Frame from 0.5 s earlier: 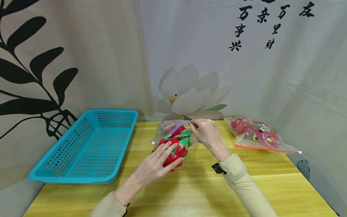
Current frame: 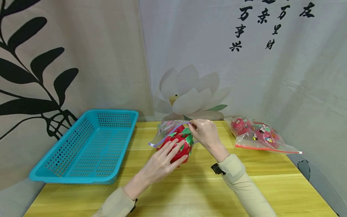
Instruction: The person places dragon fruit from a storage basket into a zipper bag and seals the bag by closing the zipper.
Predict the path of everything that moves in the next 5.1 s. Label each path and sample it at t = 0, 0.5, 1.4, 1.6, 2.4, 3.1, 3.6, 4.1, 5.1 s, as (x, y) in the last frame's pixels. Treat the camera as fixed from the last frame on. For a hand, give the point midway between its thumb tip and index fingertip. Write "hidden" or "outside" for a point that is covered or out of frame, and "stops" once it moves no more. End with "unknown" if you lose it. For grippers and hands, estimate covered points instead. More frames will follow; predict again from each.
red dragon fruit with green scales: (177, 148) (177, 145) (177, 143) (177, 142) (176, 142) (177, 141) (176, 144) stops
clear printed bag with purple zipper: (173, 133) (173, 133) (174, 134) (175, 134) (174, 134) (175, 135) (176, 137) (176, 138) (179, 141)
left hand: (181, 158) (181, 156) (179, 152) (179, 150) (179, 151) (176, 148) (173, 152) (174, 153) (155, 150)
right hand: (186, 124) (185, 124) (190, 124) (190, 124) (188, 122) (189, 122) (188, 124) (189, 124) (191, 135)

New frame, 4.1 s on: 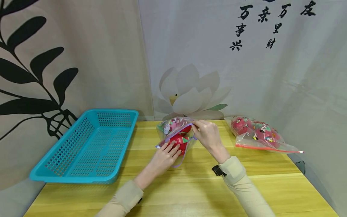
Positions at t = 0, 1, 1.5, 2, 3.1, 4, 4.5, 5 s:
clear printed bag with purple zipper: (177, 137) (179, 140) (180, 140) (179, 134) (183, 140) stops
left hand: (175, 153) (155, 150) (153, 152) (149, 144) (153, 152) (151, 157) stops
right hand: (189, 124) (191, 135) (200, 148) (204, 141) (211, 147) (158, 160) (154, 157) (163, 157)

